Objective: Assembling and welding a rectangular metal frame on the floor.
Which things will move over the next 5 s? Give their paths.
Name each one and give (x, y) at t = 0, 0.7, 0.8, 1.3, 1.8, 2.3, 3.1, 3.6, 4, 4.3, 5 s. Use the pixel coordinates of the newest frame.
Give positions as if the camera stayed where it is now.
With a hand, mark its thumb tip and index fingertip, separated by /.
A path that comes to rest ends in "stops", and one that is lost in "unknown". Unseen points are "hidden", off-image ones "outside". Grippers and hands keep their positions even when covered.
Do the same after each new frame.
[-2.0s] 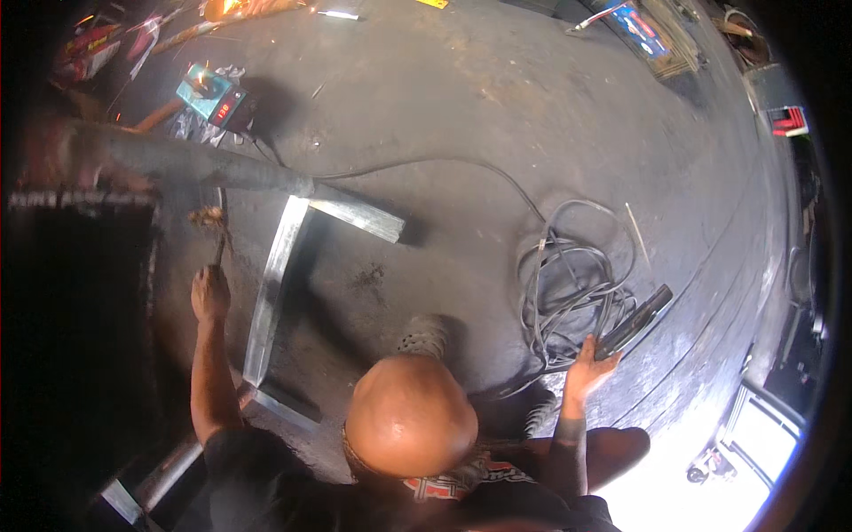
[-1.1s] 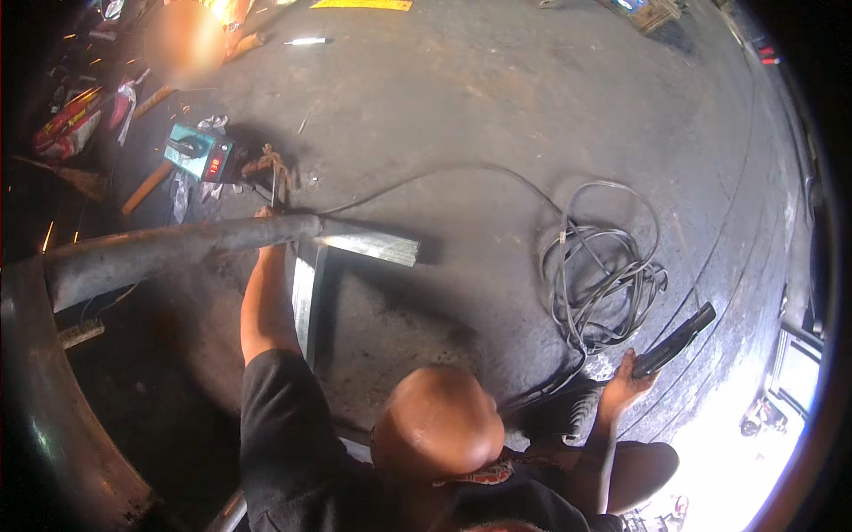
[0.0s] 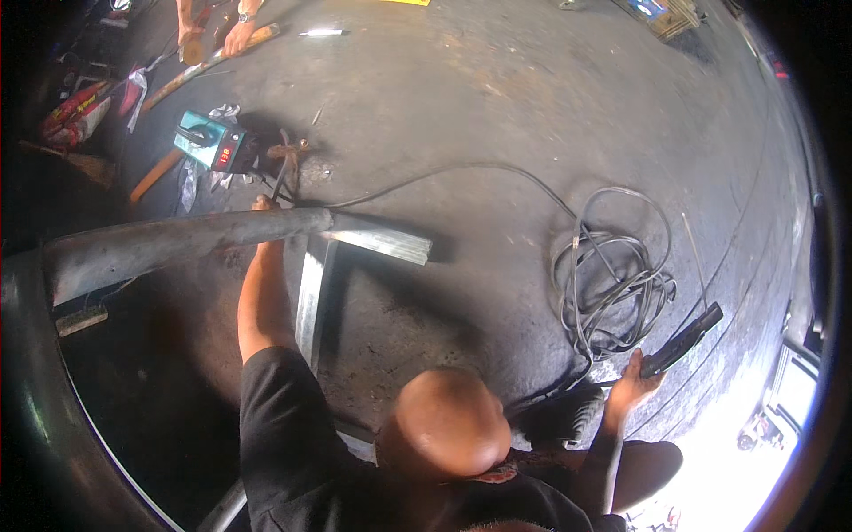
black welding electrode holder: (682, 340) (683, 333) (682, 328) (681, 329) (681, 325) (679, 308) (673, 291) (672, 287) (672, 280) (669, 284) (665, 281)
rusty metal ground clamp: (288, 160) (287, 141) (274, 138) (284, 150) (286, 177) (286, 205) stops
left hand: (272, 202)/(267, 206) (295, 187)/(281, 189) (289, 180)/(276, 183) (285, 199)/(277, 198) (276, 215)/(272, 211) (305, 312)/(300, 310) (450, 395)/(446, 389) (420, 361)/(410, 353) (440, 372)/(434, 364) (425, 366)/(415, 357) (413, 339)/(411, 324)
right hand: (636, 353)/(651, 356) (643, 345)/(663, 346) (639, 342)/(658, 342) (645, 344)/(665, 346) (641, 339)/(659, 337) (640, 326)/(656, 321) (637, 311)/(659, 306) (633, 310)/(658, 307) (634, 307)/(660, 301) (628, 311)/(653, 305) (628, 308)/(652, 307)

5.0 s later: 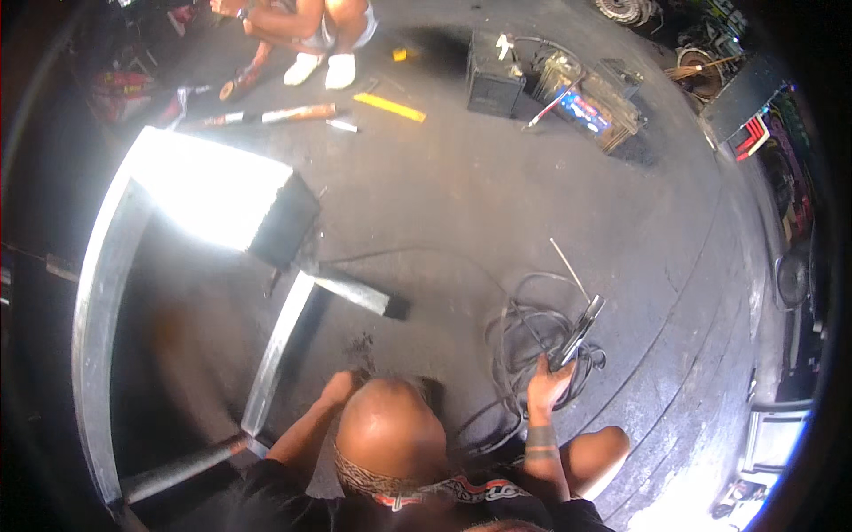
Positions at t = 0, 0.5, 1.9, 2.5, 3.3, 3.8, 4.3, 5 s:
black welding electrode holder: (578, 332) (581, 333) (577, 330) (577, 342) (706, 409) (757, 469) (760, 393) (734, 490)
left hand: (363, 381)/(362, 371) (253, 265)/(254, 252) (385, 422)/(381, 416) (393, 356)/(396, 349) unknown
right hand: (545, 355)/(570, 358) (547, 354)/(574, 357) (544, 352)/(567, 353) (543, 357)/(559, 350) (664, 451)/(671, 447) (733, 486)/(735, 491) (718, 451)/(730, 430) (714, 502)/(712, 507)

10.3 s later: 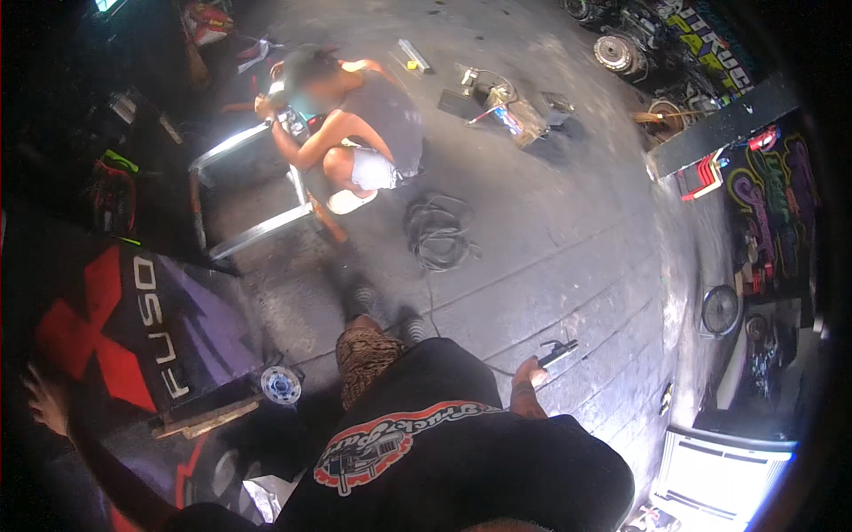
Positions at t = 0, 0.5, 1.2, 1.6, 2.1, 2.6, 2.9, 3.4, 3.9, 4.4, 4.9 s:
black welding electrode holder: (556, 352) (555, 353) (494, 315) (501, 307) (480, 332) (471, 315) (430, 312) (409, 267) (354, 269) hidden hidden
right hand: (535, 358)/(536, 366) (533, 356)/(533, 366) (476, 329)/(487, 335) (476, 309)/(479, 324) (458, 326)/(455, 337) (452, 309)/(452, 318) (402, 307)/(407, 319) (394, 267)/(400, 279) (337, 275)/(347, 280) (214, 125)/(215, 122) (181, 130)/(180, 129)

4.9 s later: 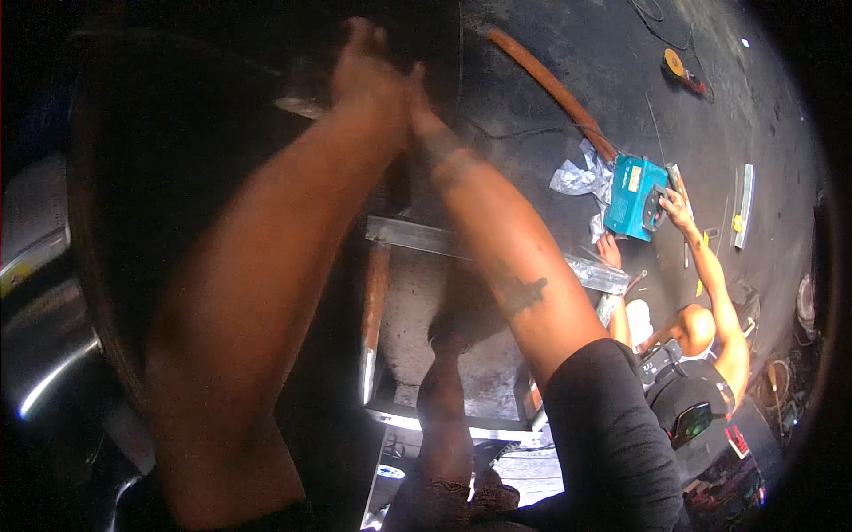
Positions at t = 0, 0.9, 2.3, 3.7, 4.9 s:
black power plug with cord: hidden (543, 165) (477, 135) (499, 354) (506, 353)
dirty white power strip: (304, 106) (327, 110) (313, 162) hidden hidden
left hand: (358, 118)/(374, 80) (340, 97)/(356, 63) (321, 170)/(347, 131) (516, 354)/(516, 340) (522, 354)/(519, 338)
right hand: (368, 90)/(361, 74) (544, 177)/(553, 165) (484, 146)/(496, 130) (504, 477)/(521, 465) (487, 494)/(497, 487)

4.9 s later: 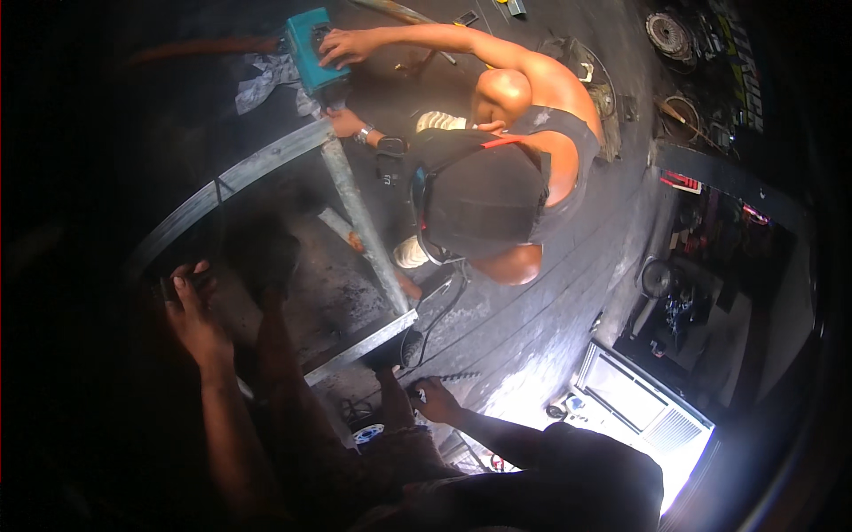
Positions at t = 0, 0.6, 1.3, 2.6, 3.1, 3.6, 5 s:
black power plug with cord: (173, 286) (163, 283) (153, 270) (69, 307) (64, 307) (60, 293) (49, 289)
dirty white power strip: hidden hidden hidden (25, 251) (42, 240) (59, 231) (62, 282)
left hand: (177, 277)/(189, 265) (169, 280)/(174, 264) (172, 265)/(168, 256) (62, 297)/(64, 289) (68, 296)/(70, 294) (53, 295)/(65, 285) (46, 299)/(49, 278)

